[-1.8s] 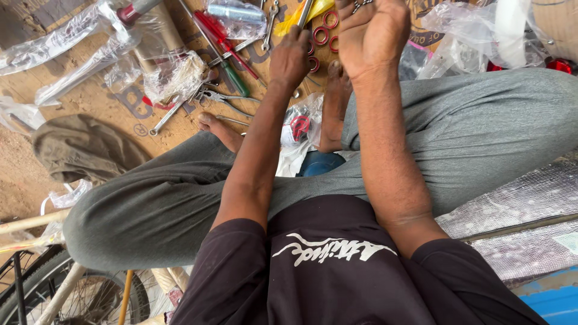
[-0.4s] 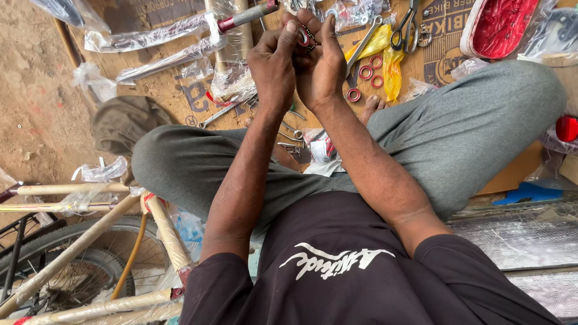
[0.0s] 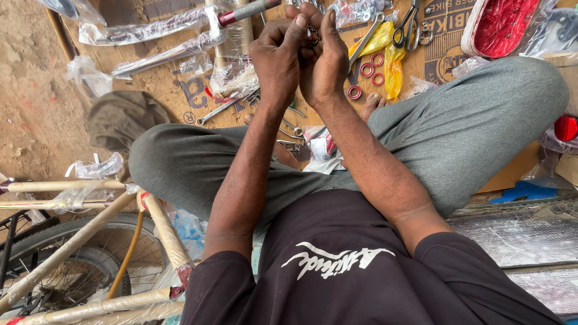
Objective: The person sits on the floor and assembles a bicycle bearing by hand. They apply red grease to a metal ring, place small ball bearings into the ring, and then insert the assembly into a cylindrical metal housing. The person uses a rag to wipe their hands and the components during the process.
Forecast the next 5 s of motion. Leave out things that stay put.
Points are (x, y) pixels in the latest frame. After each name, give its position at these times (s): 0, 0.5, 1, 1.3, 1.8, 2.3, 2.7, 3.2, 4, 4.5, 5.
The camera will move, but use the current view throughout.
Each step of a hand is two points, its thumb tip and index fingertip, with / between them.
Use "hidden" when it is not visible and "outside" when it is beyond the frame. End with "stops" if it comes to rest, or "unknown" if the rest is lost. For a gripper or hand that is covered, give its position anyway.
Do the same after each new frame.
red-greased metal bearing ring: (309, 34) (305, 32) (297, 35) (302, 33) (307, 35) (303, 36) (300, 19) (306, 32) (313, 43) (310, 27) (310, 27)
handful of small steel ball bearings: (314, 42) (314, 40) (311, 43) (312, 43) (315, 42) (317, 41) (330, 31) (318, 42) (330, 35) (328, 33) (323, 36)
left hand: (300, 21)/(305, 28) (298, 32)/(303, 34) (281, 31)/(293, 32) (291, 25)/(298, 33) (300, 28)/(304, 35) (292, 34)/(300, 31) (283, 26)/(297, 20) (292, 30)/(299, 35) (309, 33)/(314, 48) (305, 35)/(312, 37) (299, 19)/(307, 29)
right hand: (338, 19)/(305, 6) (337, 15)/(302, 8) (322, 20)/(306, 9) (338, 16)/(304, 11) (333, 20)/(298, 10) (336, 15)/(317, 13) (343, 7)/outside (327, 14)/(314, 6) (349, 4)/(334, 2) (351, 7)/outside (349, 12)/(321, 7)

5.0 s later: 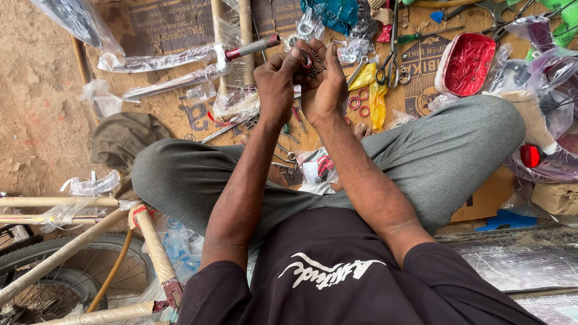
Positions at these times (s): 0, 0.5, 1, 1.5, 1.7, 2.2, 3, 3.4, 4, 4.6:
red-greased metal bearing ring: (304, 59) (307, 61) (300, 58) (315, 76) (311, 67) (305, 64) (307, 62) (303, 60) (317, 76) (302, 63)
handful of small steel ball bearings: (316, 67) (315, 68) (330, 63) (332, 58) (329, 59) (313, 70) hidden hidden (338, 53) (313, 72)
left hand: (295, 51)/(302, 60) (300, 52)/(305, 60) (278, 49)/(301, 58) (310, 65)/(313, 77) (301, 61)/(309, 69) (296, 54)/(301, 61) (299, 57)/(304, 60) (291, 60)/(299, 58) (308, 69)/(314, 78) (294, 54)/(303, 65)
right hand: (338, 48)/(314, 44) (331, 49)/(307, 42) (340, 48)/(332, 41) (352, 39)/(335, 33) (341, 39)/(336, 29) (330, 51)/(309, 45) (330, 48)/(306, 44) (334, 48)/(321, 47) (350, 39)/(342, 26) (333, 54)/(308, 46)

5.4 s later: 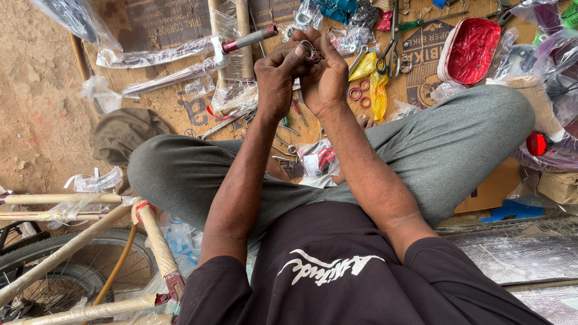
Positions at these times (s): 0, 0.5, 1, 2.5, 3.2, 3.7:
red-greased metal bearing ring: (307, 51) (304, 54) (315, 66) (299, 53) stops
handful of small steel ball bearings: (316, 56) (320, 57) (333, 47) (309, 65) (310, 62) hidden
left hand: (299, 50)/(306, 52) (284, 46)/(298, 51) (305, 60)/(311, 67) (288, 46)/(297, 54) (283, 45)/(295, 50) (283, 45)/(296, 52)
right hand: (331, 36)/(309, 31) (336, 34)/(317, 31) (348, 27)/(337, 19) (334, 41)/(308, 33) (329, 40)/(307, 32) (306, 51)/(306, 29)

